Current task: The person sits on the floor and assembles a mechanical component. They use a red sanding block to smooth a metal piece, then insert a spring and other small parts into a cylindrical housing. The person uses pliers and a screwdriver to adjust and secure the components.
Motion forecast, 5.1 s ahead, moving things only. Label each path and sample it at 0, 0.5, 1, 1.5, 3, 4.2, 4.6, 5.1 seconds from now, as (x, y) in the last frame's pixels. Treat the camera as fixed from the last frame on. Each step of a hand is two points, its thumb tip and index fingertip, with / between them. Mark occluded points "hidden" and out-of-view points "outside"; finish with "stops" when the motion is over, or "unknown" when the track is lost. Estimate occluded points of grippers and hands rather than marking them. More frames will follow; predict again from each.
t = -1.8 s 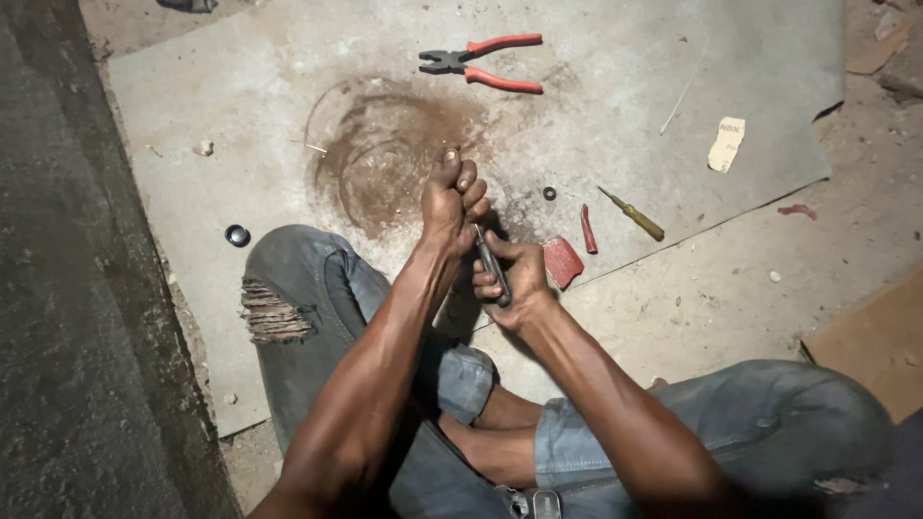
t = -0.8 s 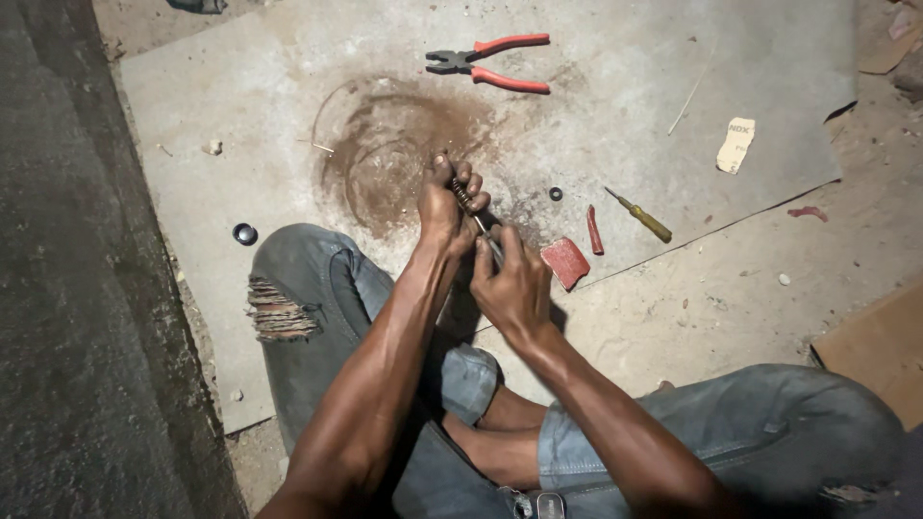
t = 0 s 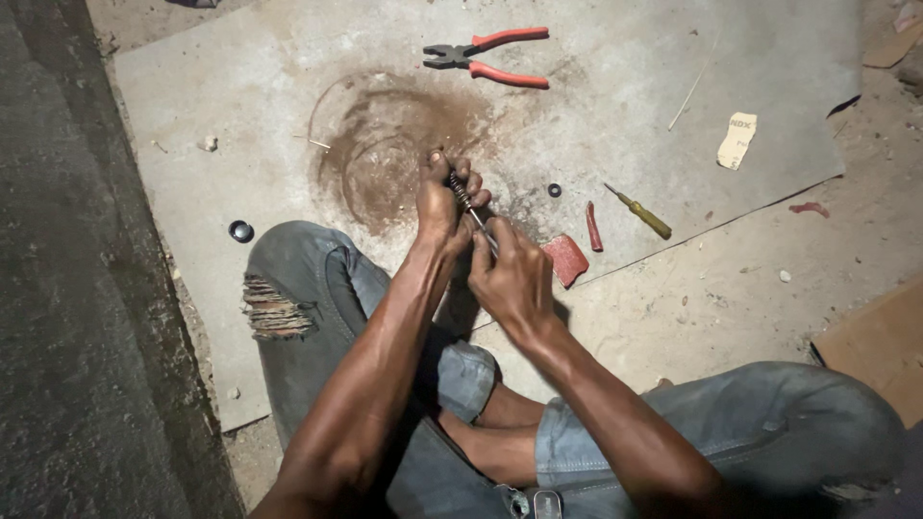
left hand: (435, 152)/(444, 148) (436, 151)/(444, 146) (440, 157)/(446, 152) (447, 156)/(450, 149) (454, 164)/(447, 151) (448, 164)/(446, 159) (431, 163)/(444, 174) (423, 173)/(444, 179)
right hand: (483, 234)/(488, 233) (483, 232)/(489, 235) (486, 228)/(495, 230) (484, 235)/(492, 235) (479, 243)/(483, 237) (485, 255)/(489, 232) (493, 259)/(499, 224) (498, 249)/(499, 222)

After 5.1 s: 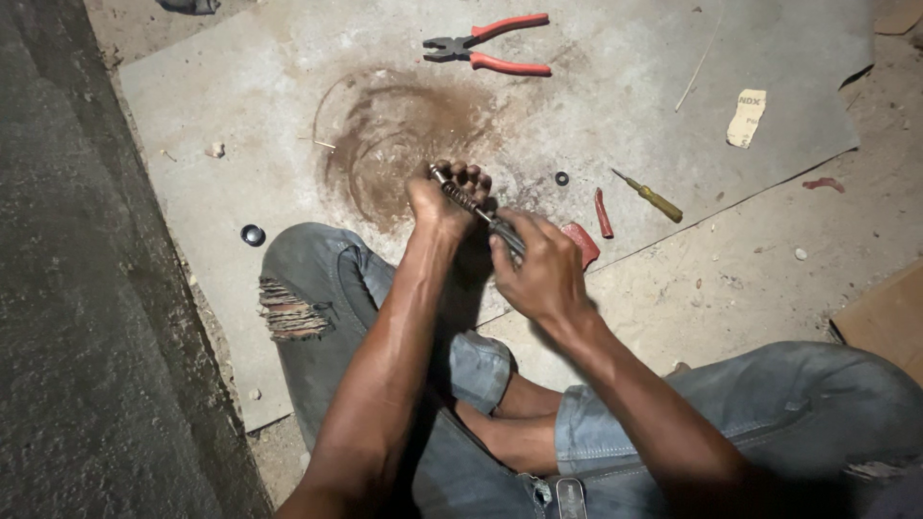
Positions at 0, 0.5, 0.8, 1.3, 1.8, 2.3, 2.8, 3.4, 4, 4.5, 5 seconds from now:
black-handled screwdriver: (508, 238) (503, 242) (504, 242) (503, 242) (503, 254) (509, 252) (510, 257) (511, 250) stops
right hand: (502, 237)/(501, 209) (501, 246)/(501, 221) (501, 243)/(502, 218) (498, 245)/(498, 220) (503, 241)/(495, 235) (500, 235)/(501, 250) (489, 239)/(499, 248) (492, 245)/(501, 244) (494, 237)/(504, 230) (495, 244)/(500, 241) (493, 236)/(502, 224)

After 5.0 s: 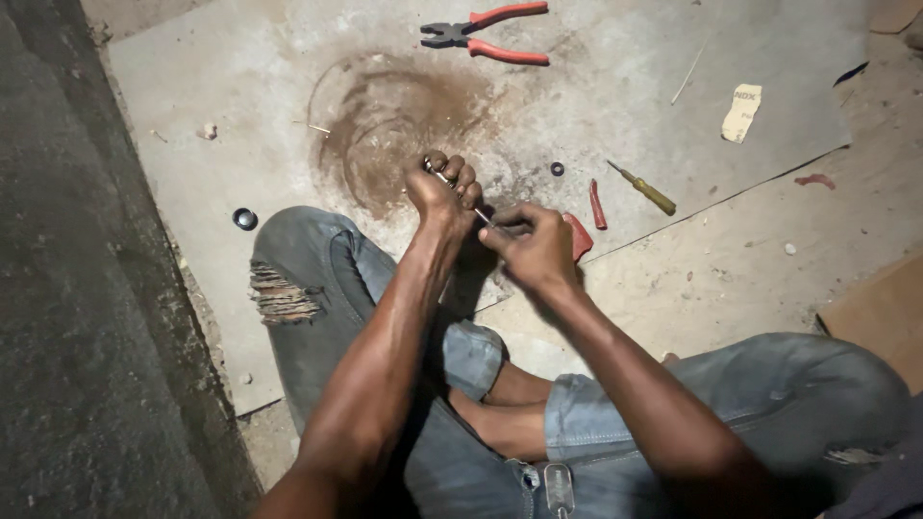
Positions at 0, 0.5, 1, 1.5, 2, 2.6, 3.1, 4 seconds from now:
black-handled screwdriver: (506, 235) (511, 232) (511, 229) (521, 223) (517, 226) (515, 237) (511, 241) (519, 230)
right hand: (490, 224)/(500, 211) (504, 212)/(512, 205) (500, 214)/(507, 200) (507, 227)/(508, 205) (503, 221)/(510, 208) (501, 214)/(498, 230) (499, 217)/(490, 239) (505, 227)/(508, 217)

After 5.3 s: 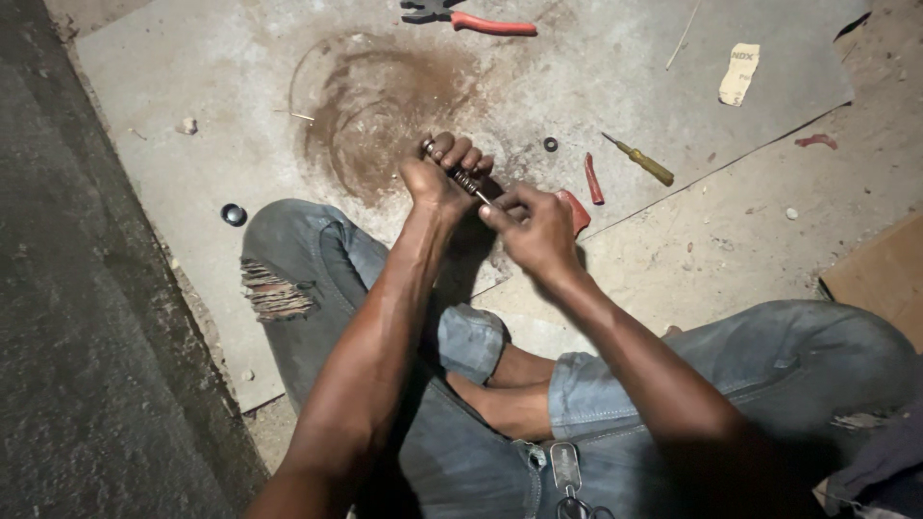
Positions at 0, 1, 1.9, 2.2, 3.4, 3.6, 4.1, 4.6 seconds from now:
right hand: (492, 218)/(497, 216) (497, 207)/(496, 206) (503, 207)/(500, 220) (496, 218)/(497, 205) (494, 216)/(503, 215) (500, 196)/(492, 221) (512, 203)/(498, 220) (504, 202)/(493, 214)

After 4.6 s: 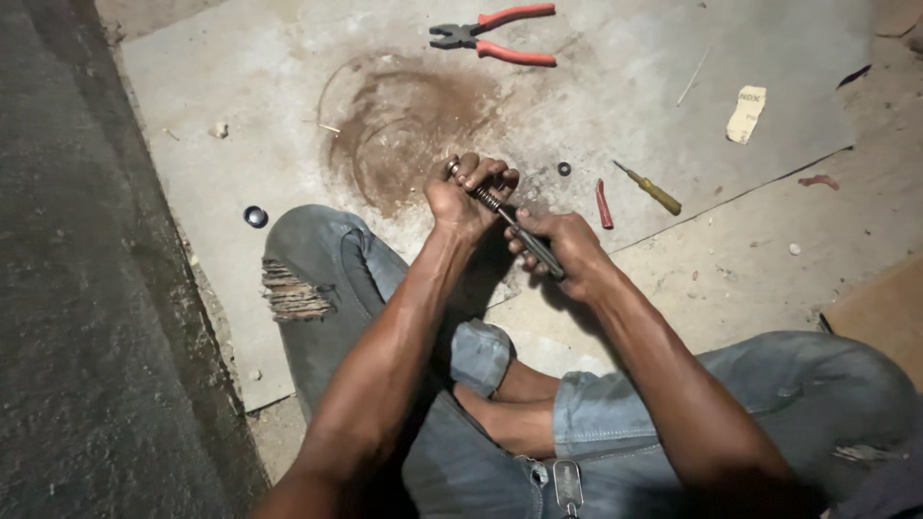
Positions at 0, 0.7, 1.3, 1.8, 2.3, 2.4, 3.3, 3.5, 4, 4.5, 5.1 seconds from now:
right hand: (522, 216)/(511, 228) (522, 226)/(529, 210) (519, 222)/(518, 200) (524, 224)/(526, 201) (520, 229)/(524, 212) (527, 217)/(525, 214) (526, 211)/(525, 214) (520, 223)/(530, 214) (522, 229)/(527, 225) (525, 225)/(516, 232) (516, 219)/(519, 201)

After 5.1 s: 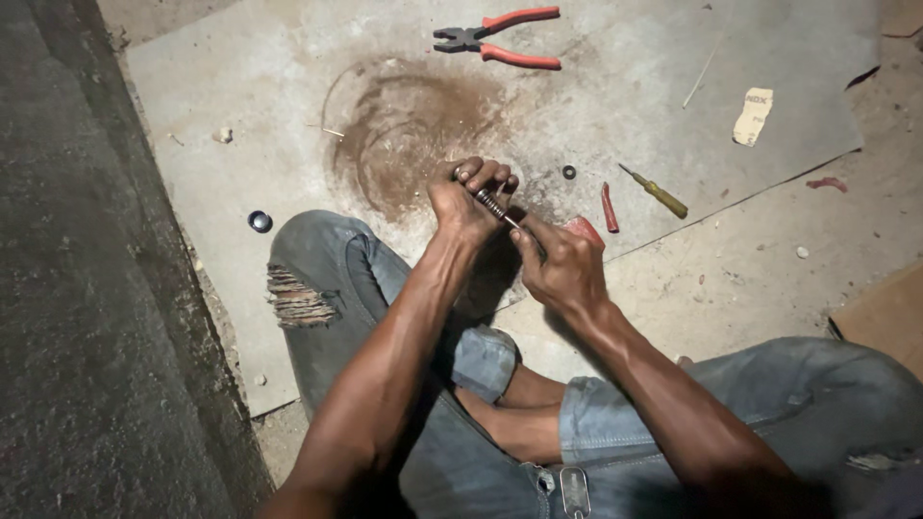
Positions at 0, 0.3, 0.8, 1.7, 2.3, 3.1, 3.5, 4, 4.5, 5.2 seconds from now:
metal rod assembly with coil spring: (482, 196) (484, 190) (478, 186) (480, 187) (488, 197) (489, 194) (509, 187) (535, 205) (536, 207) (551, 211)
black-handled screwdriver: (532, 242) (533, 242) (527, 241) (562, 223) (611, 269) (611, 269) hidden hidden hidden hidden
yellow-handled screwdriver: (656, 192) (656, 192) (656, 192) (656, 192) (656, 194) (580, 166) (584, 184) (566, 197) (575, 196) (591, 194)
left hand: (462, 159)/(462, 179) (459, 157)/(463, 175) (459, 151)/(461, 174) (459, 151)/(474, 151) (482, 156)/(505, 160) (502, 169)/(507, 172) (515, 180)/(526, 177) (530, 180)/(552, 209) (535, 181)/(555, 188) (547, 192)/(544, 209)
right hand: (517, 227)/(519, 209) (518, 225)/(510, 234) (517, 229)/(515, 213) (557, 212)/(554, 201) (650, 195)/(667, 182) (563, 178)/(570, 175) (567, 193)/(568, 180) (560, 193)/(551, 173) (549, 193)/(548, 167) (558, 201)/(555, 189)

